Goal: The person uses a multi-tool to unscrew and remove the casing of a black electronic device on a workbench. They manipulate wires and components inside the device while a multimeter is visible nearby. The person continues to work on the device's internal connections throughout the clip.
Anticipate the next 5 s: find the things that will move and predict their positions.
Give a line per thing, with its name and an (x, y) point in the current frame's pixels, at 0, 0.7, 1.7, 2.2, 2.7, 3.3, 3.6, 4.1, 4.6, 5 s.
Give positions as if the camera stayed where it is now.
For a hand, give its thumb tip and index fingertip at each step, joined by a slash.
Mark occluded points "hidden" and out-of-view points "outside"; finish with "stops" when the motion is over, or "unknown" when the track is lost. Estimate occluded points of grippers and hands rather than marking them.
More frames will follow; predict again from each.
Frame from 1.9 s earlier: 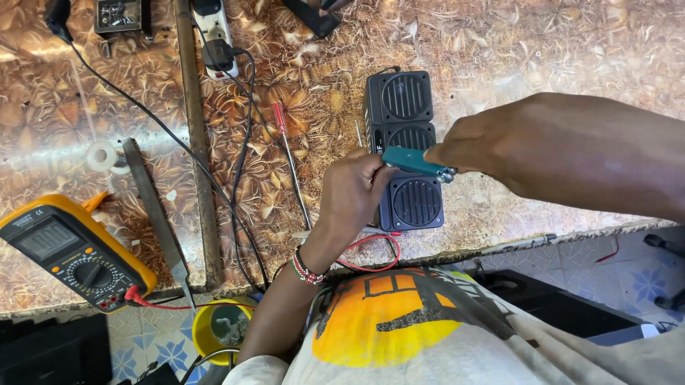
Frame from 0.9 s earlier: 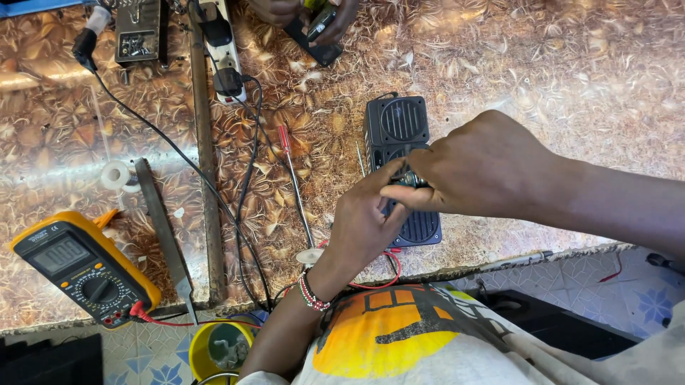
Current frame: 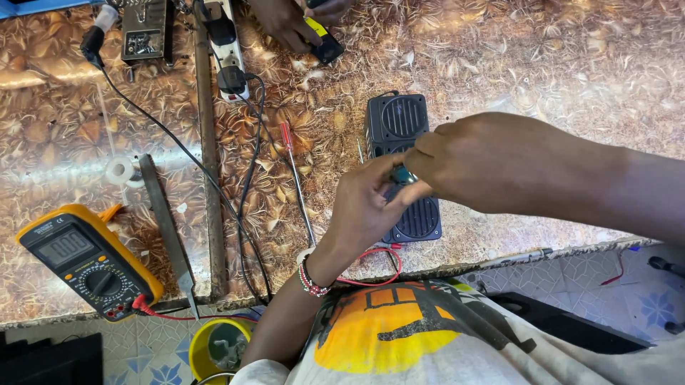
teal folding multi-tool: (402, 174) (410, 162) (411, 175) (416, 166) (430, 167) (444, 169) (435, 170) (496, 187) (406, 225) (383, 230)
white solder wire spool: (305, 259) (305, 259) (305, 259) (305, 259) (305, 259) (300, 276) (314, 277) (271, 215) stops
left hand: (421, 188)/(416, 176) (424, 185)/(420, 161) (413, 195)/(419, 176) (420, 187)/(413, 176) (416, 190)/(413, 182) (323, 300)/(307, 259) (329, 289)/(316, 261) (283, 216)/(254, 190) (353, 212)/(367, 187) (367, 210)/(389, 197)
right hand: (417, 196)/(421, 170) (407, 172)/(444, 150) (410, 193)/(448, 171) (490, 163)/(433, 149) (439, 189)/(395, 166) (424, 192)/(429, 172) (395, 185)/(397, 178) (449, 206)/(446, 207) (394, 229)/(393, 214) (379, 228)/(378, 211)

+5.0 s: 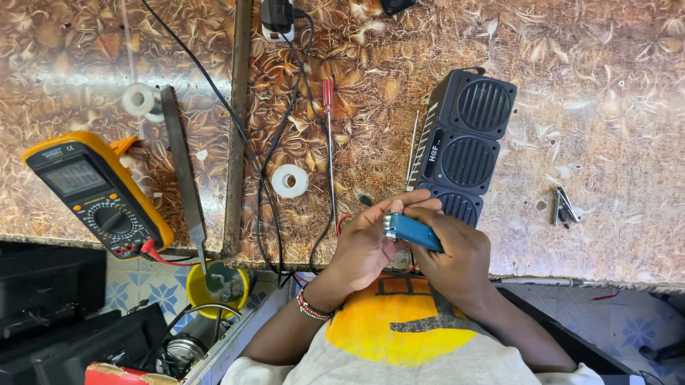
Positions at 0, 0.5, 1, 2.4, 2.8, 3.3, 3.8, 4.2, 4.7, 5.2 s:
teal folding multi-tool: (412, 230) (454, 254) (445, 277) (656, 198) (589, 185) (575, 182) (568, 188) (557, 191) (555, 191) (540, 169)
left hand: (399, 204)/(425, 192) (417, 228)/(434, 232) (432, 242)/(439, 240) (492, 196)/(489, 179) (490, 196)/(488, 178) (489, 196)/(488, 176) (489, 194)/(488, 175) (489, 194)/(489, 177) (489, 194)/(489, 177) (494, 184)/(496, 177)
right hand: (408, 226)/(411, 207) (430, 245)/(429, 231) (430, 250)/(429, 234) (611, 215)/(676, 177) (564, 197)/(618, 172) (559, 194)/(602, 169) (549, 202)/(579, 172) (546, 208)/(566, 173) (556, 215)/(547, 193) (515, 192)/(543, 150)

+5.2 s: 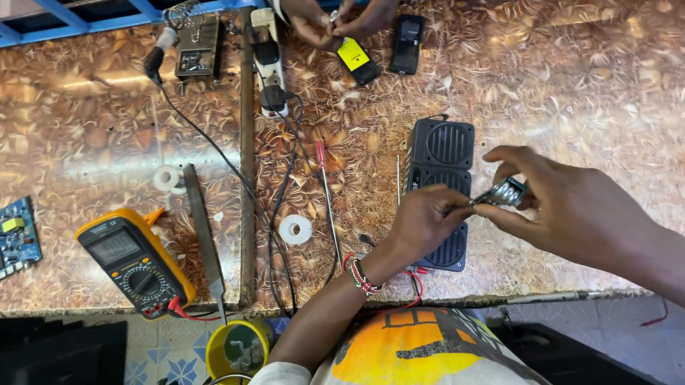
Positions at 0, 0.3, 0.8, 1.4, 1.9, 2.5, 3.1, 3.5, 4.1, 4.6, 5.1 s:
teal folding multi-tool: (501, 194) (499, 201) (494, 201) (497, 203) (494, 203) (495, 214) (498, 204) (512, 182) (563, 196) (536, 134) (542, 162)
left hand: (471, 212)/(471, 206) (470, 216)/(468, 215) (472, 216)/(468, 216) (474, 217)/(464, 223) (474, 216)/(465, 223) (471, 218)/(475, 214) (464, 219)/(467, 217) (402, 231)/(420, 209) (382, 225)/(400, 222) (426, 288)/(453, 293) (369, 226)/(387, 214)
right hand: (484, 215)/(501, 178) (535, 215)/(514, 188) (546, 209)/(516, 192) (518, 226)/(528, 203) (557, 220)/(510, 195) (561, 228)/(511, 206) (506, 224)/(517, 196) (477, 197)/(503, 176) (504, 194)/(493, 216) (501, 139)/(483, 126) (509, 176)/(503, 198)

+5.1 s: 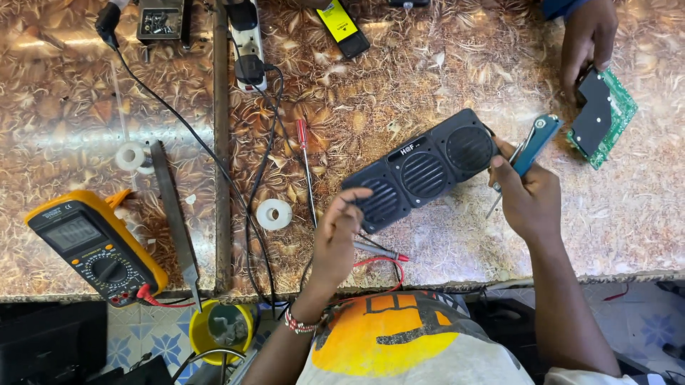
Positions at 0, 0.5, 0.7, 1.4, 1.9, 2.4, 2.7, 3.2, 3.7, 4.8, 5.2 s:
teal folding multi-tool: (531, 148) (516, 193) (508, 219) (440, 259) (444, 260) (425, 268) (452, 223) (465, 212) (461, 210) (446, 212) (549, 202)
black three-grille speaker: (420, 172) (402, 175) (389, 170) (388, 174) (388, 174) (388, 174) (389, 175) (404, 137) stops
left hand: (348, 210)/(368, 198) (352, 207)/(361, 204) (340, 174)/(346, 165) (401, 257)/(406, 259) (404, 262)/(409, 265) (400, 248)/(416, 261) (403, 265)/(361, 205) (402, 221)/(372, 179) (398, 207)/(374, 182) (424, 223)/(422, 200) (432, 217)/(432, 199)
right hand: (496, 161)/(488, 184) (491, 205)/(475, 220) (481, 231)/(468, 249) (416, 263)/(416, 244) (416, 269)/(413, 252) (414, 266)/(415, 245) (439, 234)/(444, 222) (447, 215)/(454, 217) (444, 213)/(445, 215) (431, 211)/(437, 204) (533, 215)/(528, 193)

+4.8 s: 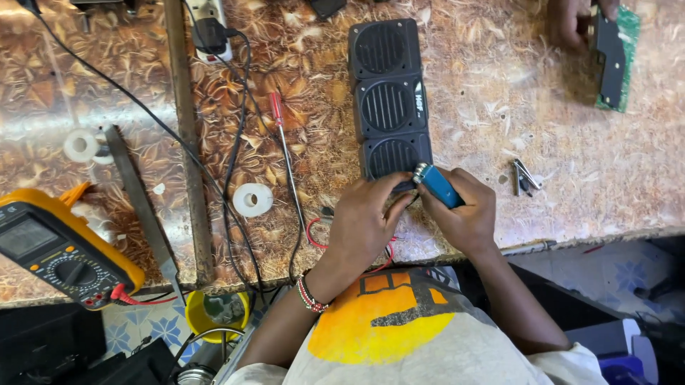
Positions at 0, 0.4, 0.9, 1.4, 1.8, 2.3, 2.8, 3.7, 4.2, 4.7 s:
teal folding multi-tool: (436, 185) (547, 171) (525, 193) (488, 203) (542, 181) (486, 173) (464, 190) (460, 171) (452, 173) (454, 181)
left hand: (413, 198)/(410, 174) (422, 191)/(421, 172) (456, 243)/(460, 261) (425, 231)/(425, 254) (427, 215)/(414, 191) (424, 193)/(415, 177) (426, 192)/(416, 175) (425, 186)/(424, 181) (425, 188)/(422, 185) (420, 188)/(424, 182)
right hand: (420, 185)/(426, 176) (530, 186)/(525, 161) (528, 205)/(524, 175) (507, 206)/(501, 181) (535, 191)/(556, 161) (477, 182)/(496, 149) (460, 211)/(458, 174) (457, 202)/(494, 163) (453, 195)/(524, 183) (457, 206)/(518, 183)

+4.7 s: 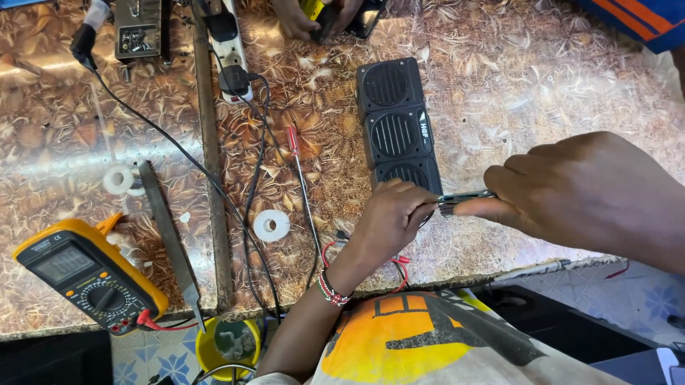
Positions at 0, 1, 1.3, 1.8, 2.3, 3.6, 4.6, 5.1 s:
teal folding multi-tool: (466, 200) (460, 205) (458, 203) (470, 200) (480, 190) (384, 250) (398, 273) (410, 270)
left hand: (433, 208)/(437, 203) (436, 204)/(447, 198) (433, 205)/(444, 202) (434, 206)/(438, 207) (391, 200)/(403, 182) (378, 231)/(405, 217) (380, 254)/(387, 257) (389, 275)/(377, 285)
right hand: (469, 223)/(526, 199) (466, 208)/(537, 198) (575, 214)/(481, 204) (526, 221)/(469, 198) (451, 198)/(449, 192) (394, 255)/(388, 234) (408, 266)/(390, 249) (398, 283)/(390, 270)

